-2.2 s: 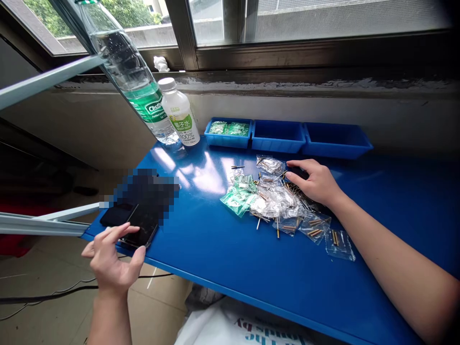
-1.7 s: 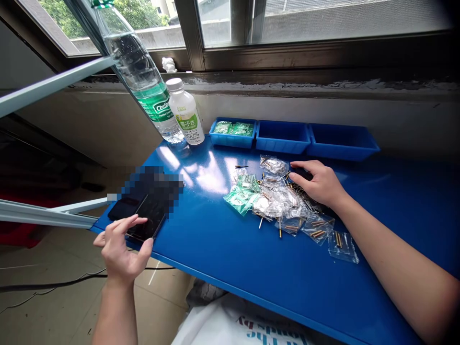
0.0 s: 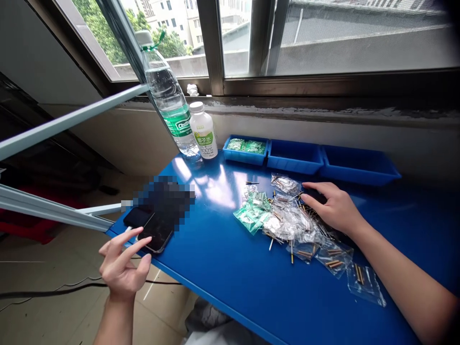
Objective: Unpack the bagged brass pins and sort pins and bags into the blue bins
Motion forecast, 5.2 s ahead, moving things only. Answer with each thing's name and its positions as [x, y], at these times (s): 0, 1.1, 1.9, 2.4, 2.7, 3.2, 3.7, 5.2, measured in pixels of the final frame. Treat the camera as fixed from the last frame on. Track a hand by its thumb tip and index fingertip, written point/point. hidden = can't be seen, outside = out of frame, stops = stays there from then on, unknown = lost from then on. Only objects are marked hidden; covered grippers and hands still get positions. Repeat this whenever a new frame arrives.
left hand: [150, 250]/[152, 240] [172, 228]/[159, 201] [211, 170]/[207, 175] [271, 173]/[271, 172] [265, 171]/[264, 174] [268, 177]/[269, 176] [259, 175]/[255, 166] [216, 174]/[195, 174]
right hand: [302, 194]/[299, 185] [303, 195]/[299, 185] [299, 202]/[298, 194] [301, 196]/[299, 191] [293, 191]/[290, 177] [290, 195]/[286, 188] [300, 188]/[294, 190] [299, 190]/[294, 192]

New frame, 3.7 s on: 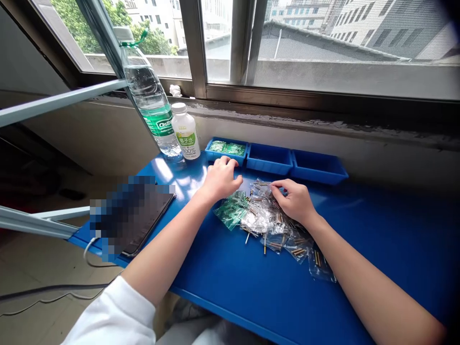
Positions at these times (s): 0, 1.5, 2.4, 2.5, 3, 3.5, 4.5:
small clear bag of brass pins: [262, 190] [262, 190] [263, 190] [262, 190] [275, 183] [274, 179] hidden
left hand: [239, 176]/[235, 168] [197, 175]/[177, 175] [205, 180]/[188, 178] [205, 180]/[188, 178] [252, 171]/[243, 164] [272, 180]/[271, 176] [223, 180]/[208, 175]
right hand: [273, 187]/[268, 189] [272, 189]/[269, 191] [274, 187]/[271, 189] [275, 187]/[272, 189] [281, 178]/[278, 181] [280, 179]/[281, 174] [287, 165]/[288, 157]

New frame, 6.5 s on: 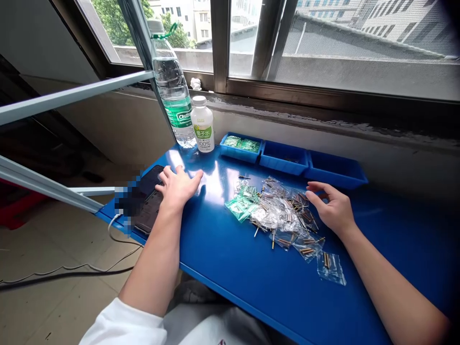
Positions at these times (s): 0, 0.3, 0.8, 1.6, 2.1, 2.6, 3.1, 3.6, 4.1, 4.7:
small clear bag of brass pins: hidden hidden [272, 185] [272, 185] [271, 181] [276, 170] [291, 157] stops
left hand: [201, 170]/[181, 167] [211, 175]/[193, 169] [254, 171]/[250, 165] [262, 182]/[270, 174] [265, 184]/[271, 176] [271, 174]/[269, 177] [268, 170]/[267, 170] [258, 168]/[259, 166] [252, 167]/[254, 166] [252, 167]/[255, 166]
right hand: [307, 192]/[308, 184] [306, 192]/[307, 184] [288, 205]/[285, 190] [288, 185]/[281, 176] [280, 180]/[275, 181] [281, 176]/[281, 174] [296, 172]/[301, 149] [298, 173]/[296, 170] [294, 188]/[293, 184] [294, 189]/[290, 186]

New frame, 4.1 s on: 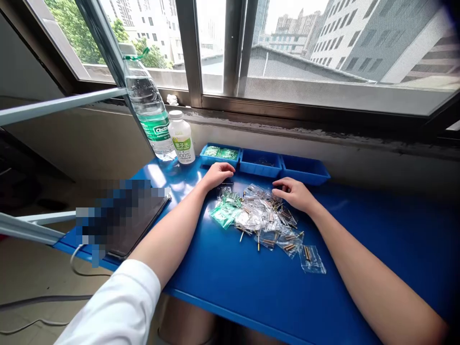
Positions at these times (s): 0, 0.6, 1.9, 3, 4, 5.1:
small clear bag of brass pins: [266, 196] [266, 196] [278, 186] [265, 161] stops
small clear bag of brass pins: hidden hidden hidden [256, 192] [256, 192] [267, 181]
left hand: [232, 174]/[235, 173] [233, 174]/[236, 173] [236, 177]/[239, 176] [236, 178]/[239, 178] [237, 180]/[240, 180] [258, 187]/[264, 186]
right hand: [273, 190]/[272, 186] [272, 190]/[270, 188] [284, 186]/[282, 187] [283, 185]/[283, 185] [271, 198]/[270, 196] [274, 181]/[273, 183]

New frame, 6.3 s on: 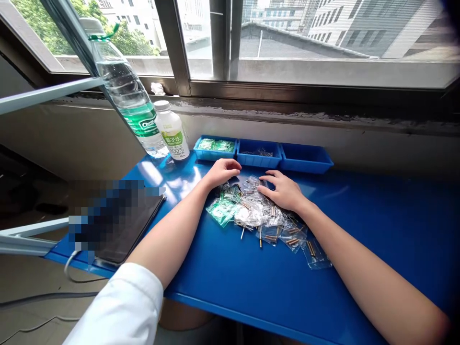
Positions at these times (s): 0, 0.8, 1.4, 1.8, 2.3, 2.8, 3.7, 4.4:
small clear bag of brass pins: [252, 184] [252, 184] [252, 184] [260, 186] [261, 178] [267, 173] [251, 147] [260, 153]
left hand: [238, 171]/[240, 169] [190, 194]/[170, 185] [223, 180]/[207, 172] [260, 184]/[262, 177] [260, 176]/[264, 170] [258, 180]/[262, 179] [255, 163]/[257, 148] [251, 165]/[255, 154]
right hand: [258, 185]/[258, 178] [260, 185]/[260, 180] [260, 186]/[259, 182] [264, 183]/[259, 186] [267, 178]/[263, 183] [274, 173]/[270, 184] [269, 174]/[264, 181] [263, 180]/[262, 183]

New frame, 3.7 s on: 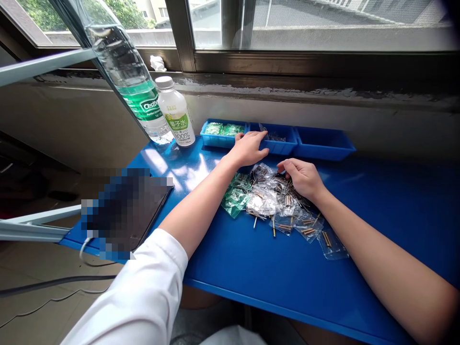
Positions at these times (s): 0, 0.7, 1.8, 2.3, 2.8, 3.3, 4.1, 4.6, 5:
small clear bag of brass pins: [263, 130] [275, 137] [275, 137] [275, 137] hidden hidden hidden hidden hidden
small clear bag of brass pins: [263, 172] [263, 172] [263, 172] [263, 172] [279, 167] [278, 163] [276, 137] stops
left hand: [267, 149]/[270, 132] [263, 151]/[268, 139] [256, 164]/[257, 164] [256, 165]/[258, 165] [259, 164]/[261, 165] [274, 165]/[281, 164] [261, 151]/[263, 127] [263, 157]/[265, 156] [268, 168]/[253, 167]
right hand: [284, 160]/[277, 168] [277, 167]/[274, 170] [271, 179]/[268, 168] [273, 180]/[273, 175] [277, 173]/[278, 161] [278, 169]/[280, 164] [277, 171]/[275, 168] stops

